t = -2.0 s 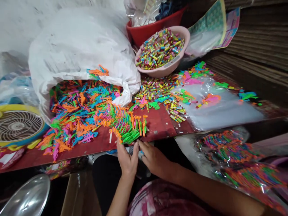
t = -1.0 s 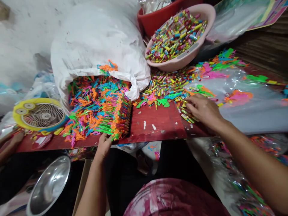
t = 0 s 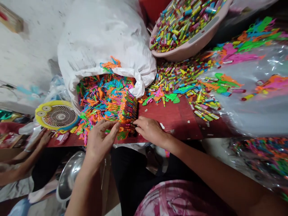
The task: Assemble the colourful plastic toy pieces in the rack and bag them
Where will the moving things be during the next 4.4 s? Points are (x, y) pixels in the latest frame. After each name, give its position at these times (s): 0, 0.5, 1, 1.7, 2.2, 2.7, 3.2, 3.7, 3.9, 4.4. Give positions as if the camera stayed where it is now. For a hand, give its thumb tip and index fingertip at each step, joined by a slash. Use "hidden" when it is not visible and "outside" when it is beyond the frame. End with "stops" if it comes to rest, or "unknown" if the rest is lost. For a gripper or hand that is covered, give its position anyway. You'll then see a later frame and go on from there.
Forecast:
rack of colourful plastic toy pieces: (125, 113) (126, 110) (123, 112) (118, 113) stops
left hand: (119, 124)/(119, 126) (126, 123)/(124, 126) (125, 133)/(114, 124) (125, 129)/(119, 125) (127, 128)/(119, 125) (127, 129)/(121, 126) (127, 128)/(121, 126) (128, 126)/(120, 126) stops
right hand: (137, 127)/(133, 125) (134, 127)/(132, 126) (129, 125)/(127, 125) (129, 125)/(127, 127) (128, 125)/(124, 126) (126, 124)/(128, 127) (127, 124)/(132, 126) stops

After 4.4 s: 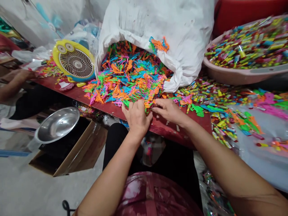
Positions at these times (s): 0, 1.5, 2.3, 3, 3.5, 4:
rack of colourful plastic toy pieces: (149, 94) (153, 101) stops
green toy gun with orange dart: (248, 122) (248, 122) (248, 122) (243, 119) (244, 117) (209, 122)
left hand: (150, 111)/(144, 105) (126, 116)/(117, 105) (139, 123)/(139, 110) (146, 125)/(141, 116) (146, 124)/(143, 117) (144, 126)/(143, 120)
right hand: (153, 109)/(158, 112) (170, 121)/(165, 118) (255, 141)/(255, 138) (262, 124)/(256, 120) (250, 112)/(243, 110) (229, 128)/(229, 127)

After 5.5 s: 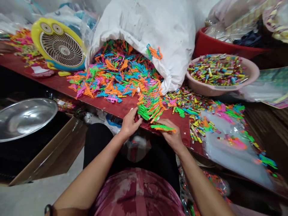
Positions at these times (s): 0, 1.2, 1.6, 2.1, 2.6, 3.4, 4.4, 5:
rack of colourful plastic toy pieces: (150, 102) (149, 103) (151, 101) (151, 100) (151, 97) (155, 97) (147, 99) (169, 106)
green toy gun with orange dart: (163, 127) (151, 124) (154, 121) (154, 121) hidden hidden hidden hidden
left hand: (142, 118)/(143, 109) (140, 119)/(140, 107) (140, 119)/(140, 109) (138, 105)/(143, 99) (162, 118)/(163, 114) (161, 119)/(170, 109) (137, 108)/(137, 103) (145, 108)/(139, 100)
right hand: (159, 127)/(155, 124) (152, 123)/(151, 124) (153, 123)/(153, 125) (152, 122)/(152, 125) (153, 122)/(151, 122) (151, 118)/(149, 117) (153, 127)/(154, 111) (187, 130)/(190, 113)

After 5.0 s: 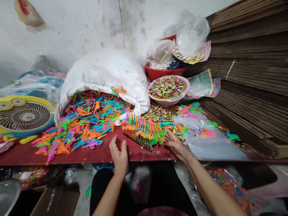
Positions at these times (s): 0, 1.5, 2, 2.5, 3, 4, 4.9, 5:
rack of colourful plastic toy pieces: (144, 130) (141, 132) (141, 131) (139, 135) (141, 129) (141, 134) (126, 137) (127, 137)
left hand: (125, 141)/(117, 136) (130, 145)/(127, 141) (132, 145)/(122, 133) (123, 148)/(122, 138) (134, 126)/(134, 117) (130, 127)/(133, 118) (118, 141)/(122, 139) unknown
right hand: (166, 145)/(162, 129) (161, 130)/(157, 126) (168, 123)/(161, 122) unknown

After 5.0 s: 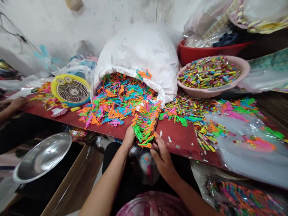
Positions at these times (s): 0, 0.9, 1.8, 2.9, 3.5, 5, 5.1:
rack of colourful plastic toy pieces: (147, 123) (147, 123) (145, 124) (138, 117) (138, 117) (142, 119) (143, 120)
right hand: (153, 149)/(153, 136) (150, 145)/(150, 139) (148, 144)/(149, 142) (150, 134)/(147, 131) (150, 135)/(147, 133) (145, 137)/(144, 135) (144, 139)/(144, 136)

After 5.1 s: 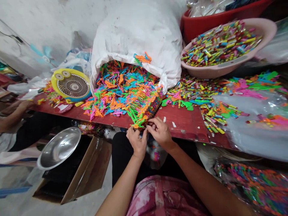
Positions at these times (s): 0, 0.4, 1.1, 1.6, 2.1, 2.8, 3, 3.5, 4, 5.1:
rack of colourful plastic toy pieces: (145, 107) (147, 107) (146, 108) (147, 106) (146, 107) (152, 110) (152, 109) (150, 109) stops
green toy gun with orange dart: hidden hidden (157, 109) (175, 99) stops
left hand: (146, 129)/(143, 128) (146, 130)/(145, 129) (147, 129)/(145, 129) (147, 129)/(145, 129) (147, 129)/(145, 129) (154, 138)/(155, 135) (137, 128)/(131, 122) (143, 117)/(137, 110) (142, 118)/(137, 111) (145, 125)/(138, 112)
right hand: (148, 126)/(147, 123) (149, 123)/(148, 123) (161, 113)/(162, 111) (166, 118)/(164, 116) (178, 112)/(181, 116) (157, 124)/(160, 118) (157, 125)/(161, 114) (153, 123)/(151, 113) (154, 120)/(152, 112) (153, 119)/(150, 110)

